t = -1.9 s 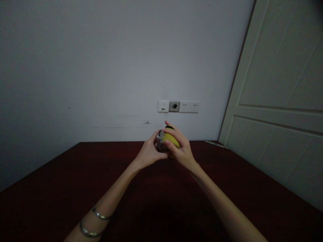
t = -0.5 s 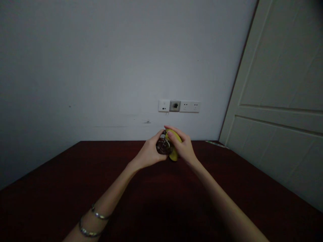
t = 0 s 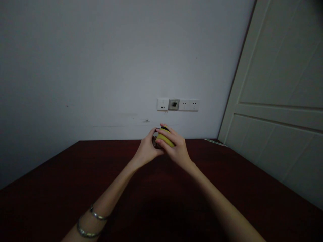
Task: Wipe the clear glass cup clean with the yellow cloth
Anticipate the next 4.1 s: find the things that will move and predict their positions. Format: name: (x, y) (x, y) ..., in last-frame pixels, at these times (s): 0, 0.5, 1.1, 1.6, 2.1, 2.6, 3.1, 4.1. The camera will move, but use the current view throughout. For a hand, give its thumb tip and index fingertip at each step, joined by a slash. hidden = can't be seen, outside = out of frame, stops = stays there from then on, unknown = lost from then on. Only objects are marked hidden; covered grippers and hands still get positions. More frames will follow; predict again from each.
yellow cloth: (166, 138) (166, 138) (172, 140) (171, 140) (171, 139) (173, 143) (165, 141) (171, 140)
right hand: (158, 141)/(156, 130) (159, 141)/(158, 130) (166, 136)/(163, 127) (165, 136)/(162, 127) (162, 141)/(165, 121) (163, 135)/(165, 126) (159, 146)/(155, 131) (165, 134)/(162, 126)

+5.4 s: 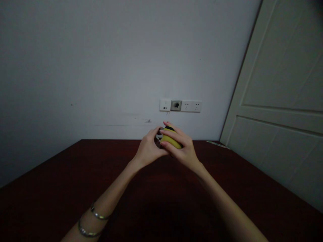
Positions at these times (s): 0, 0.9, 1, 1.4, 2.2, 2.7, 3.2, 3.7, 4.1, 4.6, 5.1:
clear glass cup: (159, 138) (162, 135) (162, 136) (162, 135) (167, 137) (162, 135) (165, 137) (163, 138) (163, 140) (162, 141) (161, 137)
left hand: (170, 150)/(166, 129) (173, 147)/(166, 128) (173, 148)/(166, 127) (172, 142)/(168, 132) (168, 156)/(162, 125) (170, 148)/(163, 126) (173, 152)/(166, 126) (173, 151)/(166, 126) (170, 150)/(168, 127) (169, 150)/(166, 126) (168, 141)/(167, 133)
right hand: (164, 142)/(161, 130) (170, 136)/(168, 126) (171, 136)/(168, 126) (176, 136)/(170, 121) (163, 142)/(172, 123) (170, 137)/(169, 125) (172, 136)/(170, 125) (170, 136)/(168, 126) (168, 135)/(165, 125) (167, 134)/(166, 123) (165, 143)/(167, 121)

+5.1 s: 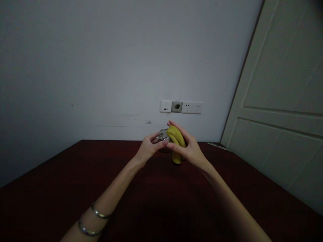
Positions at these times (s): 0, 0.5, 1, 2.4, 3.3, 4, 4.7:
clear glass cup: (163, 137) (168, 137) (164, 138) (163, 144) (165, 143) stops
left hand: (171, 142)/(169, 134) (168, 142)/(162, 129) (175, 150)/(169, 134) (172, 156)/(168, 134) (174, 157)/(167, 133) (176, 154)/(167, 133) (175, 153)/(166, 133)
right hand: (168, 144)/(169, 121) (166, 142)/(173, 120) (174, 136)/(171, 122) (166, 142)/(161, 130) (168, 139)/(164, 128) (170, 140)/(167, 126) (173, 134)/(170, 124)

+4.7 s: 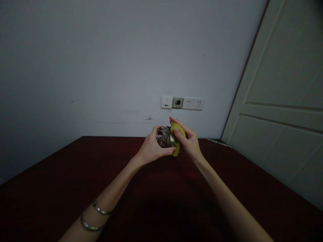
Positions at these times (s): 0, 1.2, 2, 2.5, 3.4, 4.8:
clear glass cup: (165, 137) (167, 136) (169, 130) (167, 133) (166, 136) (162, 133)
yellow cloth: (178, 138) (179, 138) (181, 134) (182, 136) (180, 135) (175, 132)
left hand: (175, 149)/(166, 129) (179, 150)/(168, 124) (177, 132)/(177, 129) (176, 151)/(168, 122) (174, 149)/(171, 120) (171, 145)/(166, 120)
right hand: (173, 130)/(170, 120) (178, 124)/(170, 117) (165, 146)/(176, 112) (172, 139)/(176, 111) (173, 132)/(170, 120) (167, 134)/(166, 120)

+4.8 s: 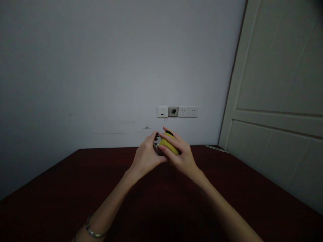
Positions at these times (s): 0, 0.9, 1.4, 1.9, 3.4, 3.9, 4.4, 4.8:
clear glass cup: (158, 144) (161, 145) (162, 145) (159, 144) (159, 146) (158, 146) (159, 146) (164, 148)
yellow cloth: (169, 144) (173, 147) (174, 149) (171, 146) (171, 145) (170, 146) (170, 145) (175, 146)
left hand: (167, 155)/(161, 132) (171, 158)/(162, 134) (170, 159)/(164, 136) (165, 144)/(166, 147) (168, 157)/(166, 132) (169, 157)/(165, 132) (170, 158)/(167, 133) (171, 161)/(165, 135)
right hand: (162, 146)/(160, 133) (168, 140)/(166, 129) (171, 136)/(166, 128) (158, 156)/(165, 127) (165, 146)/(161, 136) (163, 148)/(160, 138) (164, 147)/(161, 137) (171, 137)/(167, 130)

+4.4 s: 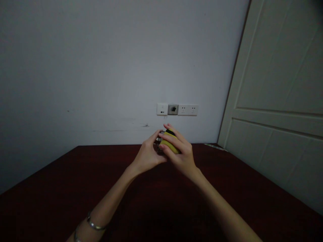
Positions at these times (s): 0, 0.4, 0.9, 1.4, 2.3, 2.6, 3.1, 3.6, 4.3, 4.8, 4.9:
clear glass cup: (158, 143) (163, 146) (164, 146) (164, 145) (163, 143) (161, 142) (160, 139) (164, 139) (161, 142) (160, 144) (156, 140)
yellow cloth: (170, 143) (175, 144) (174, 146) (175, 144) (176, 143) (174, 144) (172, 145) (177, 139) (172, 145) (172, 145) (168, 143)
right hand: (163, 144)/(161, 134) (171, 134)/(167, 128) (173, 132)/(168, 127) (169, 136)/(166, 128) (175, 133)/(169, 125) (171, 137)/(166, 130) (164, 167)/(162, 130) (162, 149)/(171, 119) (167, 143)/(165, 122) (167, 139)/(162, 128) (162, 147)/(156, 133)

